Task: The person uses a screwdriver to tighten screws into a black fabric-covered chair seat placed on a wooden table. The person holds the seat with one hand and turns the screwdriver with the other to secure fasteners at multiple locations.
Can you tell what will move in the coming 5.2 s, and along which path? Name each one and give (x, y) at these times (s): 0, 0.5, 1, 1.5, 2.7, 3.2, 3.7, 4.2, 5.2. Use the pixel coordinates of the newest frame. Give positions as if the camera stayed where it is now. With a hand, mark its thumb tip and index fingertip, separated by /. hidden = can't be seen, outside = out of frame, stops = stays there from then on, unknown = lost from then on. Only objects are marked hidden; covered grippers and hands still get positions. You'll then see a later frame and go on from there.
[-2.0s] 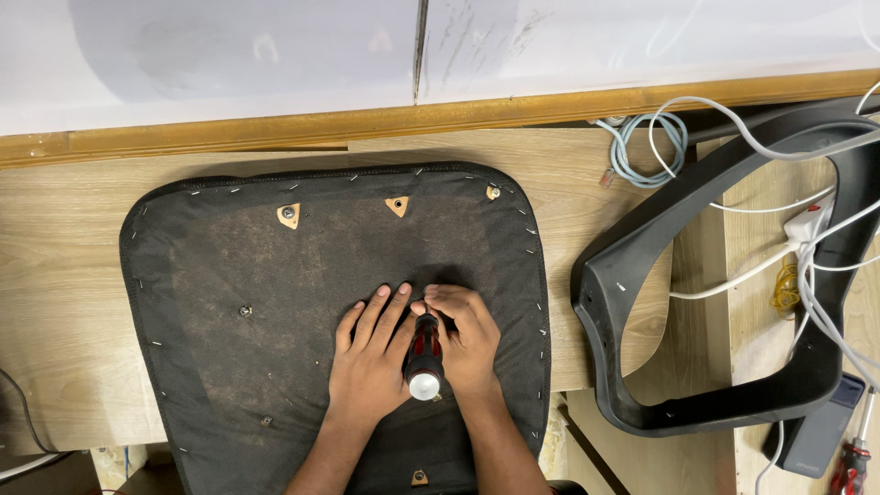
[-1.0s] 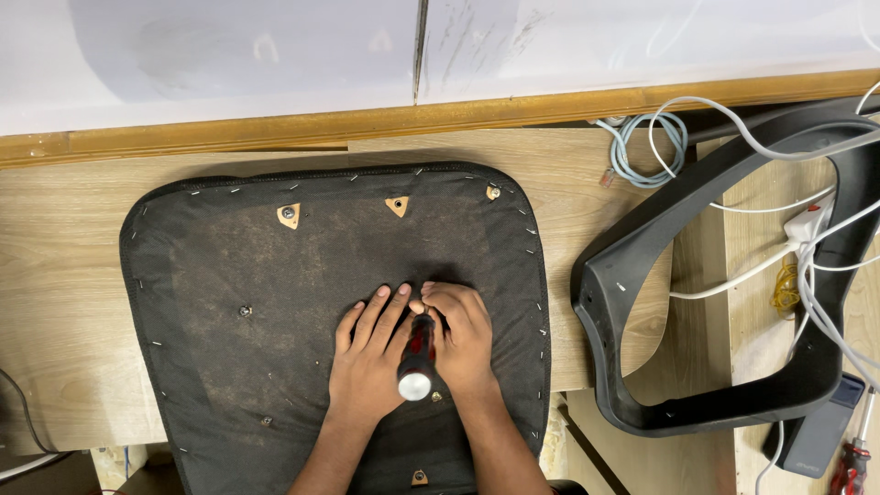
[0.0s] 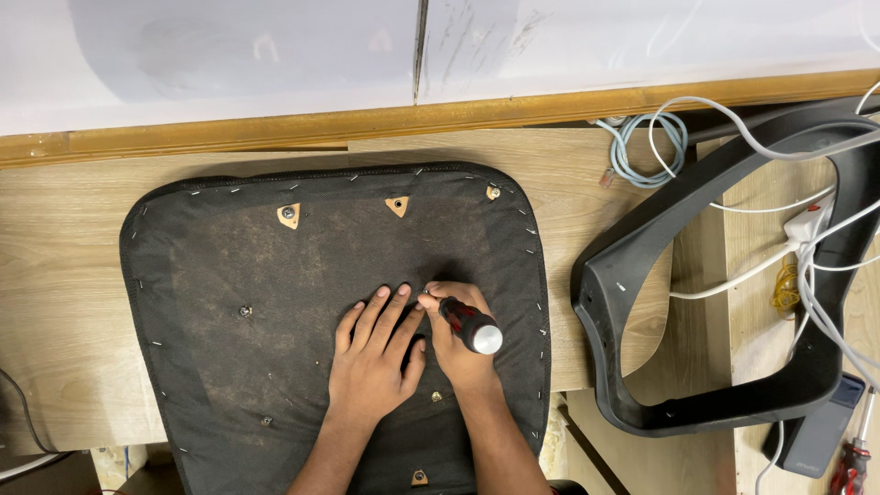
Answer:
red and black screwdriver: (463, 320) (429, 334) (459, 318) (460, 316) (480, 327) (480, 340) (465, 340) (433, 317) (455, 326)
right hand: (425, 299)/(430, 291) (420, 304)/(425, 293) (426, 298)/(433, 290) (429, 298)/(432, 290) (431, 297)/(436, 284) (434, 306)/(442, 287) (422, 323)/(441, 323) (407, 312)/(414, 295) (431, 301)/(429, 296)

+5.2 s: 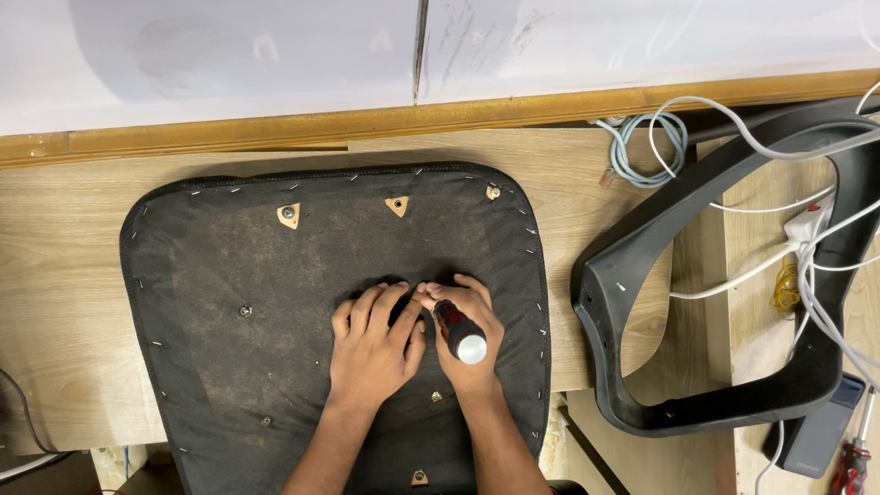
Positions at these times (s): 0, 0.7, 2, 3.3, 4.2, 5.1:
red and black screwdriver: (455, 326) (447, 293) (451, 335) (453, 346) (480, 356) (458, 371)

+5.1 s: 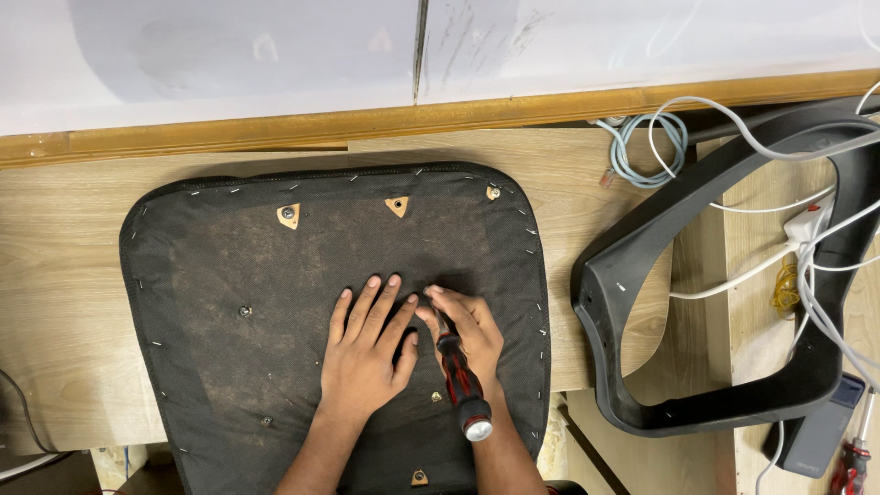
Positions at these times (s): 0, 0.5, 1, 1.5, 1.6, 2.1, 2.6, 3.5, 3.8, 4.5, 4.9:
red and black screwdriver: (458, 371) (422, 362) (449, 341) (455, 349) (455, 341) (445, 334) (480, 309) (477, 371) (475, 374) (492, 351) (496, 336)
right hand: (417, 311)/(429, 294) (423, 310)/(417, 299) (427, 310)/(429, 301) (418, 306)/(438, 294) (421, 305)/(436, 297) (425, 305)/(425, 291) (432, 294)/(432, 280) (420, 302)/(425, 295) (420, 306)/(435, 297) (437, 305)/(438, 291) (443, 305)/(448, 298)

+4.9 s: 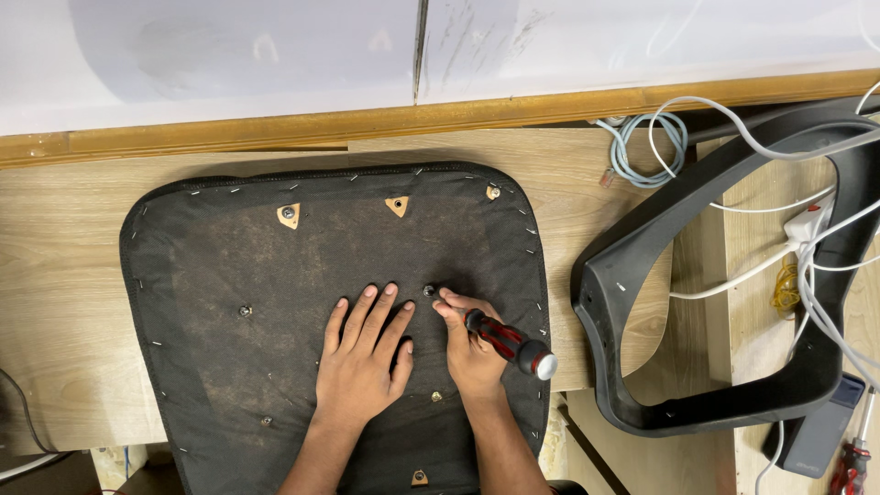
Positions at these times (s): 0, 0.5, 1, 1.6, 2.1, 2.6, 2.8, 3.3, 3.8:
red and black screwdriver: (496, 336) (503, 321) (500, 333) (482, 340) (418, 296) (444, 289) (457, 273) (424, 252) (410, 248)
left hand: (409, 342)/(407, 306) (408, 342)/(406, 306) (408, 341)/(407, 305) (432, 325)/(420, 281) (420, 314)/(421, 290) (435, 294)/(420, 283) (433, 300)/(430, 285) (424, 305)/(422, 285) (406, 317)/(407, 293)
right hand: (443, 305)/(448, 298) (444, 302)/(446, 289) (435, 307)/(431, 287) (438, 326)/(457, 305) (424, 305)/(427, 297) (445, 316)/(451, 300) (454, 304)/(466, 296) (438, 301)/(432, 280) (419, 298)/(425, 281)

